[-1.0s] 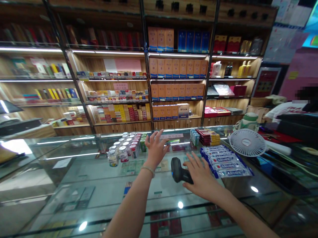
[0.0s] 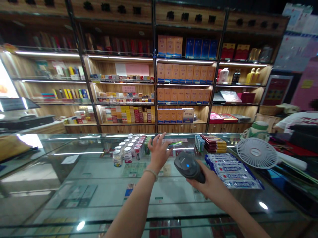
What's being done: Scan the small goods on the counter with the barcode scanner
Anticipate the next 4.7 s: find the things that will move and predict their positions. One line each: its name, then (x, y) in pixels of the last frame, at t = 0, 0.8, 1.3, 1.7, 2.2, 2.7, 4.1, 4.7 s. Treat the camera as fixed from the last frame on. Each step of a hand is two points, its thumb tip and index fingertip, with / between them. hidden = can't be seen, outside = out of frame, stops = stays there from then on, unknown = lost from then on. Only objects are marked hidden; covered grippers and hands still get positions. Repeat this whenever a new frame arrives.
black barcode scanner: (193, 170) (189, 171) (185, 176) (185, 181) (189, 182) stops
green chewing gum pack: (175, 144) (175, 144) (175, 144) (176, 144) (176, 143) (174, 142) (190, 133) (192, 140)
left hand: (171, 149)/(170, 144) (171, 149)/(171, 144) (171, 149)/(171, 144) (171, 148)/(171, 144) (173, 147)/(172, 143) (174, 148)/(172, 144) (189, 135)/(188, 131) (190, 139)/(190, 138)
right hand: (189, 178)/(188, 165) (192, 179)/(189, 171) (185, 182)/(185, 171) (183, 195)/(183, 175) (187, 153)/(184, 143) (182, 147)/(178, 141) (193, 132)/(193, 131) (195, 137)/(195, 136)

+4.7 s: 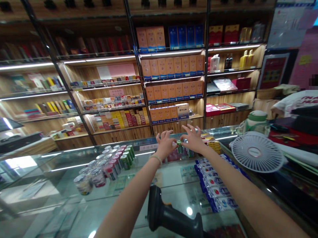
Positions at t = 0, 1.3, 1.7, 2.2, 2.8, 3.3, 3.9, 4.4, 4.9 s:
left hand: (177, 146)/(176, 144) (178, 148)/(179, 140) (178, 145)/(179, 138) (179, 145)/(179, 135) (172, 143)/(171, 130) (148, 142)/(148, 130) (116, 152)/(117, 143) (119, 166)/(120, 159) (121, 167)/(120, 165)
right hand: (181, 143)/(182, 141) (184, 144)/(183, 140) (182, 143)/(182, 139) (182, 142)/(182, 133) (181, 141)/(179, 130) (171, 138)/(170, 130) (135, 152)/(135, 143) (129, 164)/(126, 157) (127, 167)/(126, 162)

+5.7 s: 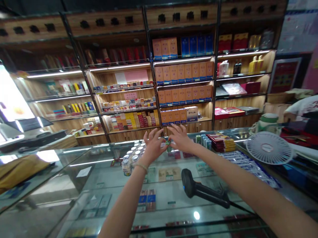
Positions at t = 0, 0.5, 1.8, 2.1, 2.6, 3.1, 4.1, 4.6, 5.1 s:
black barcode scanner: (201, 190) (201, 190) (201, 190) (201, 190) (201, 190) (197, 186) (203, 171) (198, 172) (193, 179)
green chewing gum pack: (168, 145) (182, 134) (186, 137) (188, 139) (187, 137) (183, 142) (182, 138) stops
left hand: (167, 146)/(165, 143) (181, 137)/(179, 135) (182, 141)/(180, 138) (183, 142)/(181, 138) (181, 141)/(180, 138) (179, 142)/(178, 139) stops
right hand: (170, 145)/(169, 141) (184, 136)/(184, 133) (193, 137)/(192, 135) (194, 139)/(192, 136) (194, 147)/(192, 134) (194, 195)/(193, 171) (202, 184)/(197, 163) (202, 182)/(197, 170) (195, 185)/(196, 177)

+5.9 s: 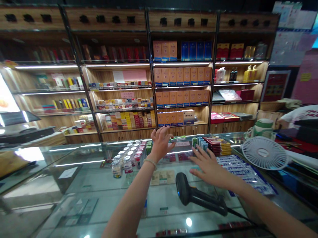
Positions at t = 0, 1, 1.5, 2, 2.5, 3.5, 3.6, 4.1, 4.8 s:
green chewing gum pack: (178, 139) (175, 134) (178, 137) (185, 133) (193, 133) (195, 146) (195, 146) (195, 147) (196, 144)
left hand: (174, 142)/(172, 138) (172, 138)/(169, 136) (176, 141)/(174, 137) (184, 138)/(181, 131) (192, 131)/(190, 130) (193, 143)/(193, 141) (193, 144)/(193, 141) (192, 146)/(193, 141) (193, 144)/(194, 139)
right hand: (190, 170)/(188, 159) (181, 136)/(179, 132) (182, 137)/(181, 134) (189, 132)/(189, 131) (194, 131)/(195, 130) (197, 142)/(198, 141) (197, 143)/(198, 141) stops

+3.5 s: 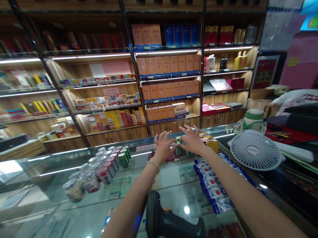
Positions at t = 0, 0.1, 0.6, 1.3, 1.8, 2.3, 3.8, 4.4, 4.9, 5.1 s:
left hand: (176, 146)/(176, 144) (176, 147)/(176, 144) (175, 149)/(176, 143) (176, 146)/(177, 140) (176, 146)/(178, 138) (175, 146)/(175, 133) (112, 159)/(113, 152) (118, 165)/(119, 159) (122, 166)/(121, 161) (126, 161)/(125, 156)
right hand: (180, 145)/(181, 143) (180, 145)/(181, 142) (181, 145)/(181, 142) (182, 144)/(182, 139) (182, 143)/(182, 137) (180, 145)/(179, 133) (128, 154)/(127, 145) (126, 165)/(124, 159) (127, 161)/(128, 159) (131, 157)/(132, 154)

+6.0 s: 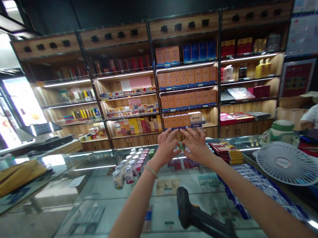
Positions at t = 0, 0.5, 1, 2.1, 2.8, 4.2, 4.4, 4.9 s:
black barcode scanner: (200, 219) (200, 219) (200, 219) (200, 219) (193, 211) (202, 191) (197, 189) (191, 197)
green chewing gum pack: (181, 147) (182, 144) (181, 140) (184, 144) (185, 142) (181, 141) stops
left hand: (179, 151)/(179, 147) (180, 149)/(179, 143) (177, 145)/(176, 141) (180, 148)/(178, 143) (179, 145)/(177, 141) (176, 144)/(174, 141) stops
right hand: (184, 149)/(183, 145) (185, 146)/(185, 143) (189, 142)/(188, 138) (197, 179)/(195, 156) (193, 221)/(195, 205) (205, 206)/(199, 184) (204, 203)/(196, 184) (194, 206)/(193, 194)

